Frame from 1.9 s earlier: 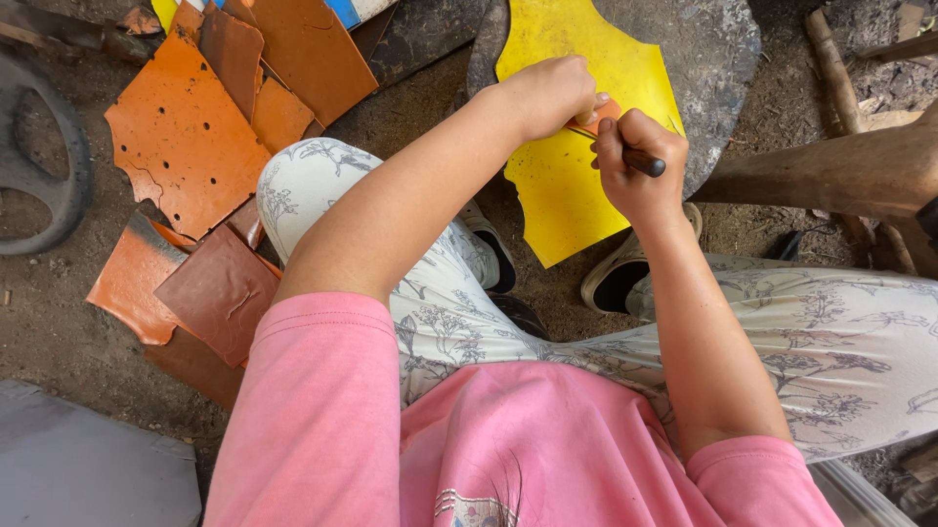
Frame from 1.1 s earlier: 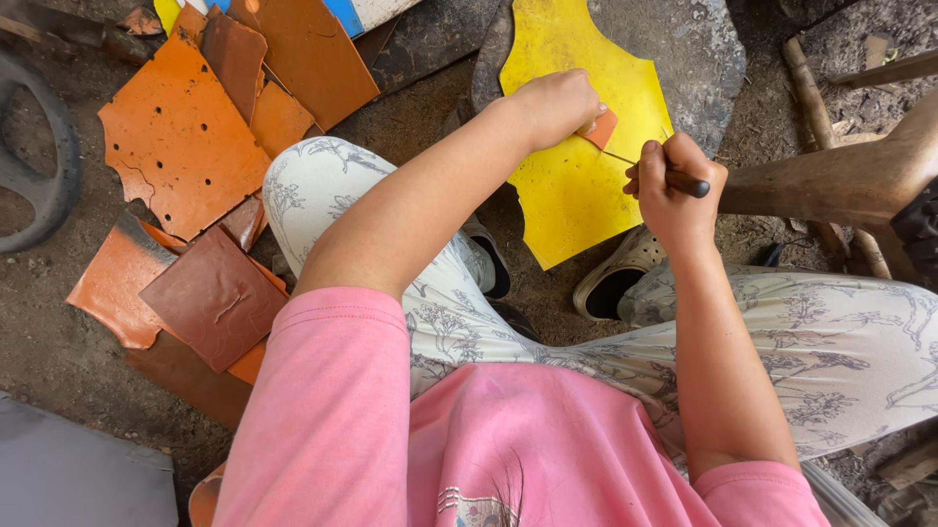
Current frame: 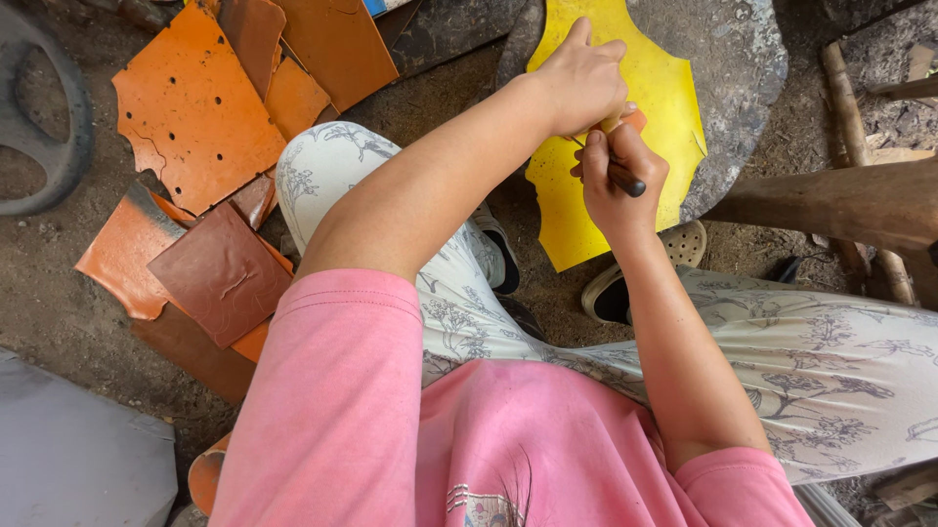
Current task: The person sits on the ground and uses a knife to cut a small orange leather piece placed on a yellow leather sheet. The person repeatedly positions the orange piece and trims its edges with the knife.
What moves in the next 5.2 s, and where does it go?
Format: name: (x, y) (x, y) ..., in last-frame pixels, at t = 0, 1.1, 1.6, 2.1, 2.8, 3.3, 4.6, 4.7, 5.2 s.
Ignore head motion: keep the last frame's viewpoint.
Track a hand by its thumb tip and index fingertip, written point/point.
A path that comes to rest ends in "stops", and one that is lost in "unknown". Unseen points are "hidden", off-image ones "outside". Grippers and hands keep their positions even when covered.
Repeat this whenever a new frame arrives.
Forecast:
small curved orange leather piece: (627, 120) (607, 112) (614, 120) (613, 123) (602, 120) (603, 108) (758, 25) (703, 24) (736, 13)
knife with dark wooden handle: (611, 170) (726, 59) (646, 68) (637, 63) (691, 66) outside (813, 60) (756, 67) (819, 30)
yellow leather sheet: (613, 120) (613, 120) (613, 120) (613, 120) (613, 120) (613, 120) (611, 100) (609, 97) (621, 105)
left hand: (619, 114)/(591, 115) (628, 160)/(627, 151) (640, 172)/(639, 165) (634, 175)/(635, 165) (615, 175)/(614, 161) (608, 142)/(623, 119) (540, 154)/(523, 129) (532, 130)/(512, 106) (541, 78)/(536, 56)
right hand: (592, 133)/(598, 158) (719, 25)/(719, 56) (619, 46)/(631, 74) (610, 42)/(621, 69) (668, 44)/(680, 71) outside (776, 25)/(801, 38) (722, 33)/(745, 43) (767, 12)/(795, 24)

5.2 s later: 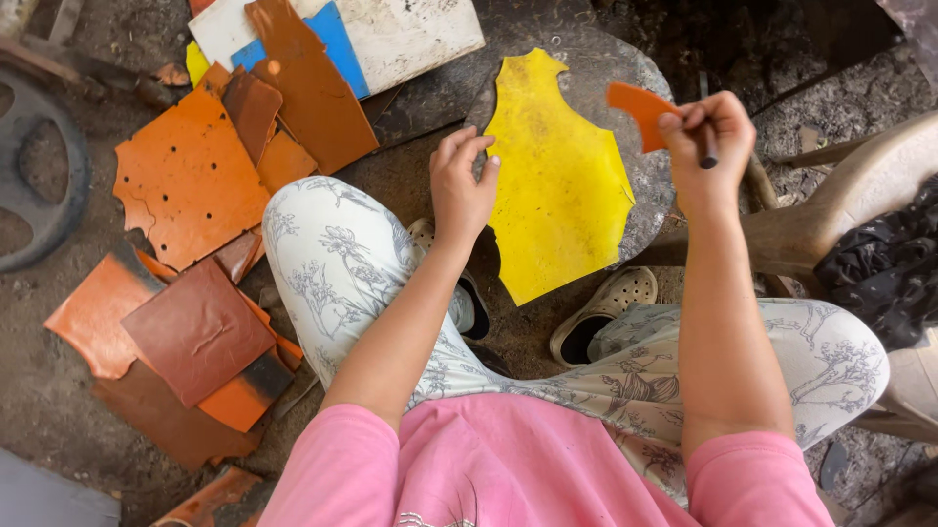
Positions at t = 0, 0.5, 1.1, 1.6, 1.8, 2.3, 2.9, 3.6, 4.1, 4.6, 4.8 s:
small curved orange leather piece: (643, 113) (570, 157) (567, 144) (557, 157) (552, 157) (561, 163) (560, 160) (565, 137) (570, 142) (574, 141) (566, 155)
knife with dark wooden handle: (705, 126) (692, 151) (682, 167) (675, 170) (669, 173) (628, 177) (633, 176) (645, 169) (628, 156) (620, 158) (634, 172)
left hand: (495, 159)/(491, 142) (550, 161)/(554, 136) (549, 146)/(544, 132) (543, 158)/(543, 138) (534, 149)/(533, 127) (535, 171)/(540, 153) (542, 169)/(532, 149) (545, 139)/(546, 130) (554, 114)/(555, 126) (556, 125)/(553, 134) (543, 151)/(540, 149)
right hand: (666, 112)/(687, 121) (666, 139)/(680, 144) (654, 152)/(668, 158) (647, 152)/(662, 158) (642, 157)/(656, 162) (612, 170)/(625, 166) (620, 166)/(632, 169) (618, 153)/(634, 159) (598, 155)/(619, 153) (606, 162)/(610, 161) (622, 173)/(623, 164)

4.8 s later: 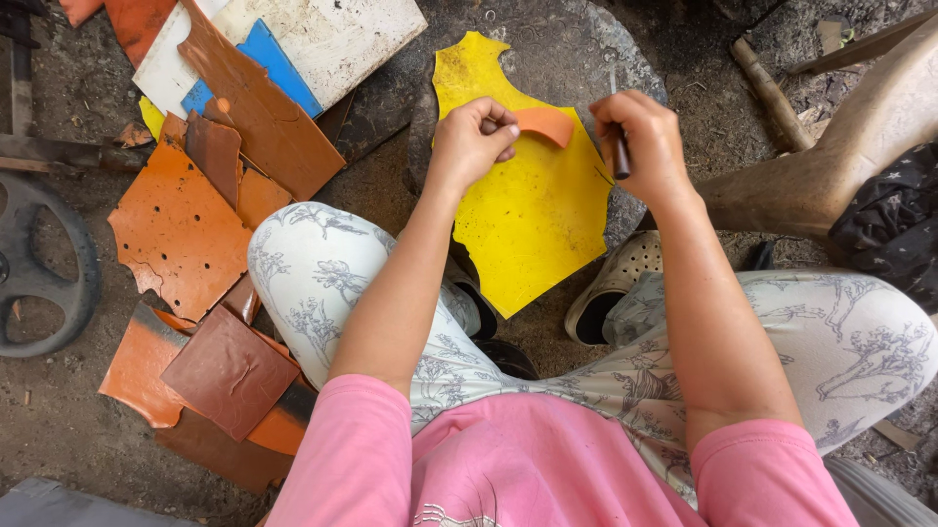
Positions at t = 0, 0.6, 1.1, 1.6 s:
knife with dark wooden handle: (617, 129) (617, 130) (605, 135) (597, 139)
left hand: (514, 125)/(510, 123) (510, 146)/(512, 122) (515, 136)/(520, 118) (510, 126)/(515, 110)
right hand: (605, 131)/(602, 122) (594, 129)/(604, 126) (582, 137)/(596, 131) (574, 135)/(591, 129)

